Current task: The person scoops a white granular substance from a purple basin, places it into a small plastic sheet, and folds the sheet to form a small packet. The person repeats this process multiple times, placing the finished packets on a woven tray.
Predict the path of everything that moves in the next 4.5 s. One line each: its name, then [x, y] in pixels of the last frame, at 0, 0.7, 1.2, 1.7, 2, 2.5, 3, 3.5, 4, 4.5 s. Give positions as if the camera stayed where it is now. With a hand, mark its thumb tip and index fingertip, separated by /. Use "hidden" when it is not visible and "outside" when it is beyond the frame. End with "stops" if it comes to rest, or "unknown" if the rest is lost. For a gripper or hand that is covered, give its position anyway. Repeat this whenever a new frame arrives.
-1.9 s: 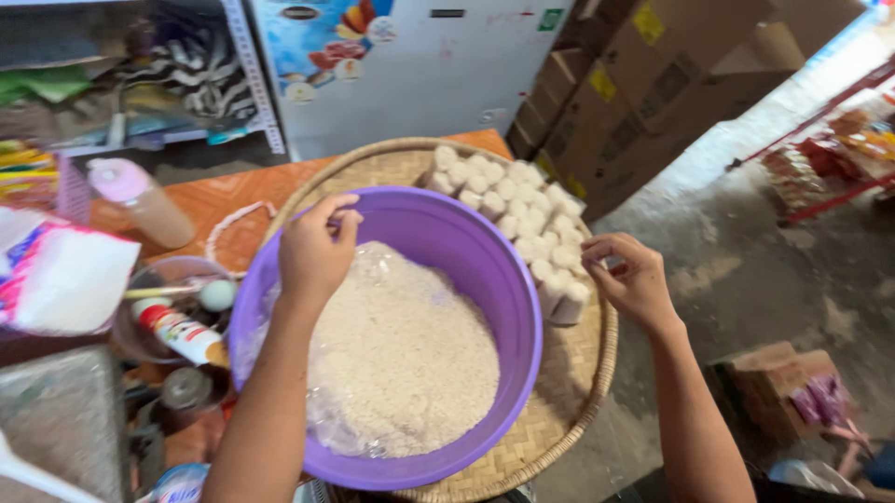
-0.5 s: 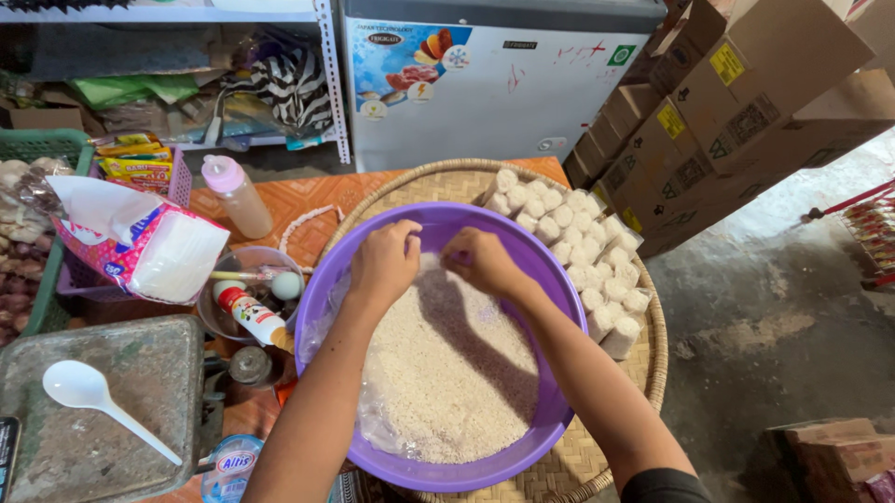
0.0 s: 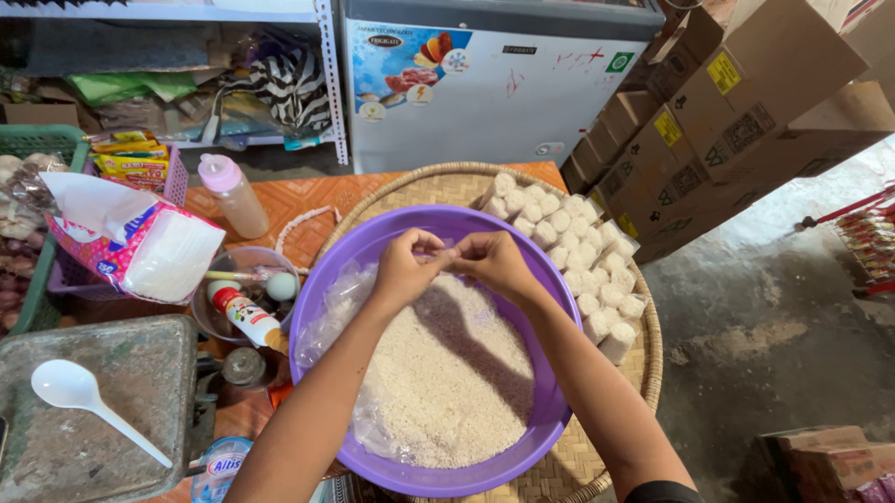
small clear plastic rice packet: [445, 260] [451, 256] [448, 263] [437, 263] [444, 271] [449, 281] [447, 282] [441, 280] [439, 278] [435, 275]
left hand: [451, 252]/[441, 247] [451, 250]/[444, 244] [439, 258]/[448, 252] [434, 259]/[440, 256] [438, 263]/[447, 257] [451, 281]/[453, 271] [455, 282]/[455, 267] [454, 281]/[450, 269] [440, 276]/[446, 263] [428, 269]/[435, 263]
right hand: [447, 261]/[451, 263] [448, 261]/[451, 262] [464, 260]/[468, 271] [441, 342]/[454, 368] [478, 249]/[468, 262] [488, 214]/[480, 224] [487, 222]/[480, 233] [472, 241]/[459, 247] [448, 269]/[454, 261] [453, 269]/[449, 268]

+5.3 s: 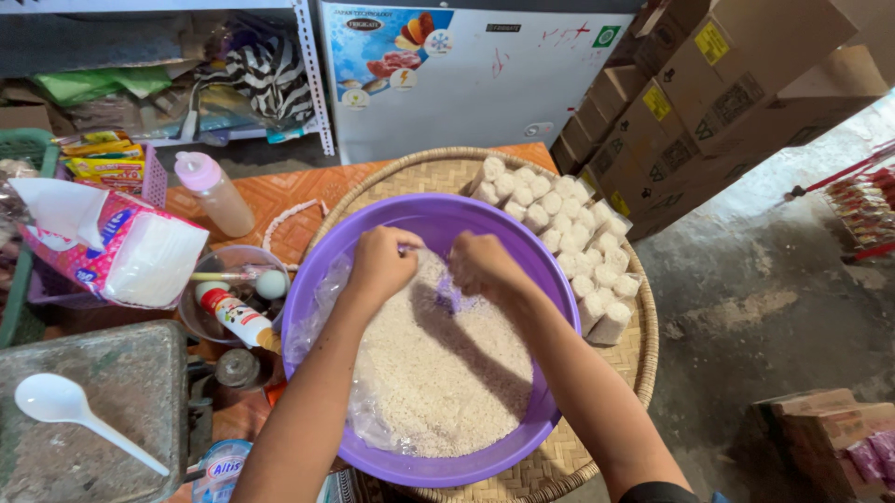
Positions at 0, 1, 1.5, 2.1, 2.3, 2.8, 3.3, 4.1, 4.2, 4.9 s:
small clear plastic rice packet: [415, 258] [443, 284] [439, 281] [429, 263] [426, 263] [429, 260] [436, 255] [593, 256] [621, 274] [604, 313]
left hand: [409, 250]/[421, 241] [451, 284]/[443, 282] [448, 284]/[446, 280] [430, 261]/[434, 255] [426, 257]/[431, 250] [445, 294]/[438, 257] [436, 288]/[441, 270] [438, 249]/[435, 241] [436, 247]/[434, 245] [397, 204]/[395, 203]
right hand: [456, 250]/[452, 264] [482, 210]/[472, 228] [471, 218]/[462, 235] [448, 255]/[434, 249] [433, 273]/[430, 262] [447, 262]/[443, 250] [456, 253]/[455, 247] [616, 260]/[625, 246] [643, 277]/[651, 267] [525, 289]/[518, 269]

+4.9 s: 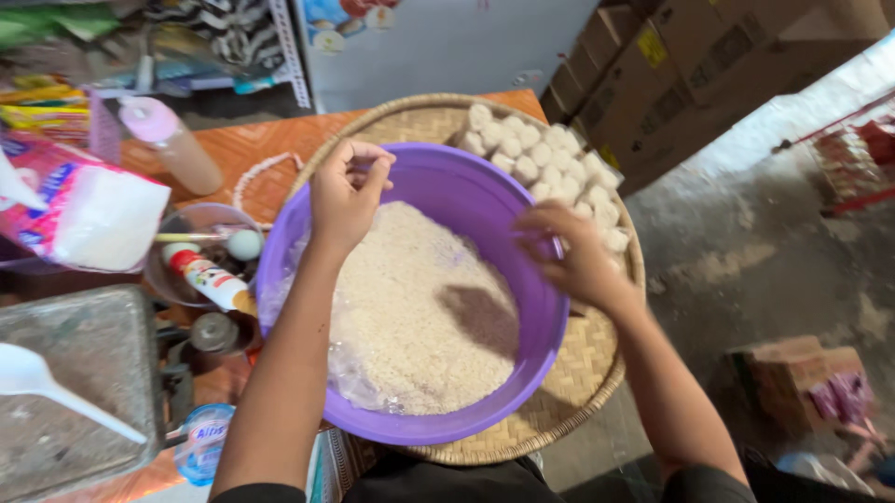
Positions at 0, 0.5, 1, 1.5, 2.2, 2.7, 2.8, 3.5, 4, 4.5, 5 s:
small clear plastic rice packet: [600, 275] [587, 297] stops
small clear plastic rice packet: hidden [389, 225] [422, 211] [423, 214] [396, 203] [408, 220] [413, 227] [435, 246] [431, 238] [423, 228] [420, 226]
left hand: [386, 160]/[383, 159] [380, 166]/[383, 162] [420, 207]/[410, 196] [422, 200]/[410, 177] [388, 199]/[392, 190] [396, 212]/[410, 205] [410, 219]/[425, 214] [440, 248]/[440, 239] [439, 238]/[440, 232] [426, 224]/[429, 214] [413, 215]/[419, 207]
right hand: [520, 250]/[513, 230] [389, 229]/[394, 231] [423, 213]/[423, 214] [430, 205]/[427, 208] [401, 254]/[406, 249] [443, 216]/[431, 227] [461, 182]/[453, 194] [475, 169]/[464, 187] [466, 181]/[454, 192] [436, 213]/[436, 198] [438, 209]/[436, 218]

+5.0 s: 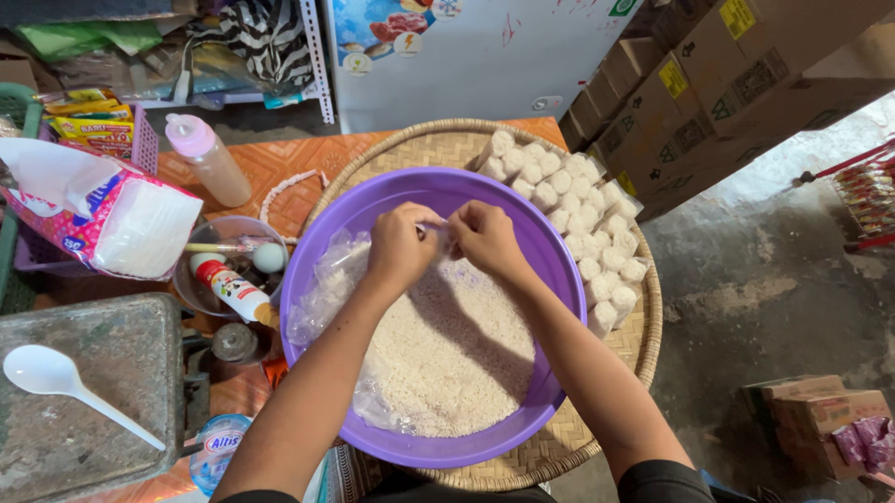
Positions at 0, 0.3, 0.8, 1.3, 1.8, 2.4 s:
small clear plastic rice packet: [438, 240] [418, 228] [436, 245] [455, 262] [454, 259] [444, 240]
left hand: [432, 229]/[439, 221] [411, 221]/[419, 216] [428, 233]/[441, 223] [466, 270]/[461, 259] [463, 263]/[464, 251] [447, 242]/[451, 228]
right hand: [457, 224]/[454, 232] [436, 312]/[445, 305] [480, 213]/[468, 225] [504, 189]/[491, 203] [497, 195]/[485, 208] [475, 227]/[456, 226]

